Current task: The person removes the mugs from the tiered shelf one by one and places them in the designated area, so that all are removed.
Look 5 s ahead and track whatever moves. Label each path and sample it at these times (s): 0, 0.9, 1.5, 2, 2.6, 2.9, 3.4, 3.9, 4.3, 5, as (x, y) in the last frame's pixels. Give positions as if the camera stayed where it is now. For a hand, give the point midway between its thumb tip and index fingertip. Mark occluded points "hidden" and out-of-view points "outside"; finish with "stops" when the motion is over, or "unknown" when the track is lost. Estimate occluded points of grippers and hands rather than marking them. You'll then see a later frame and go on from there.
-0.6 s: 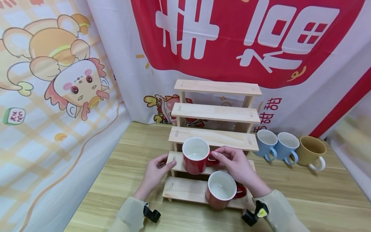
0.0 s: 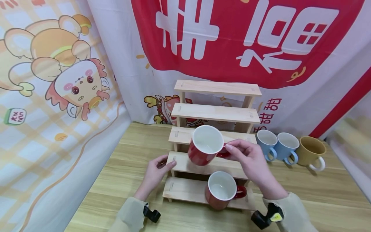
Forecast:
red mug with white inside: (206, 146) (286, 137) (286, 153) (275, 166) (273, 167) stops
right hand: (222, 146) (305, 146) (301, 160) (285, 170) (282, 172) (280, 177) (285, 154) (255, 164) (243, 182) (235, 185)

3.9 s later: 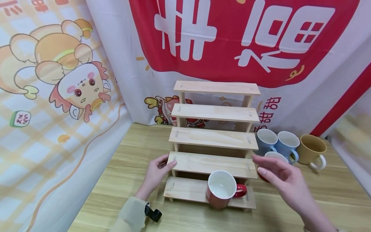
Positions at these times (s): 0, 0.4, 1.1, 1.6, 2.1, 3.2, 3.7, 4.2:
red mug with white inside: (221, 189) (221, 189) (221, 189) (221, 190) (223, 191) (310, 147) (320, 159) (306, 168)
right hand: (254, 162) (243, 180) (235, 184) (235, 188) (237, 190) (330, 159) (336, 169) (320, 175)

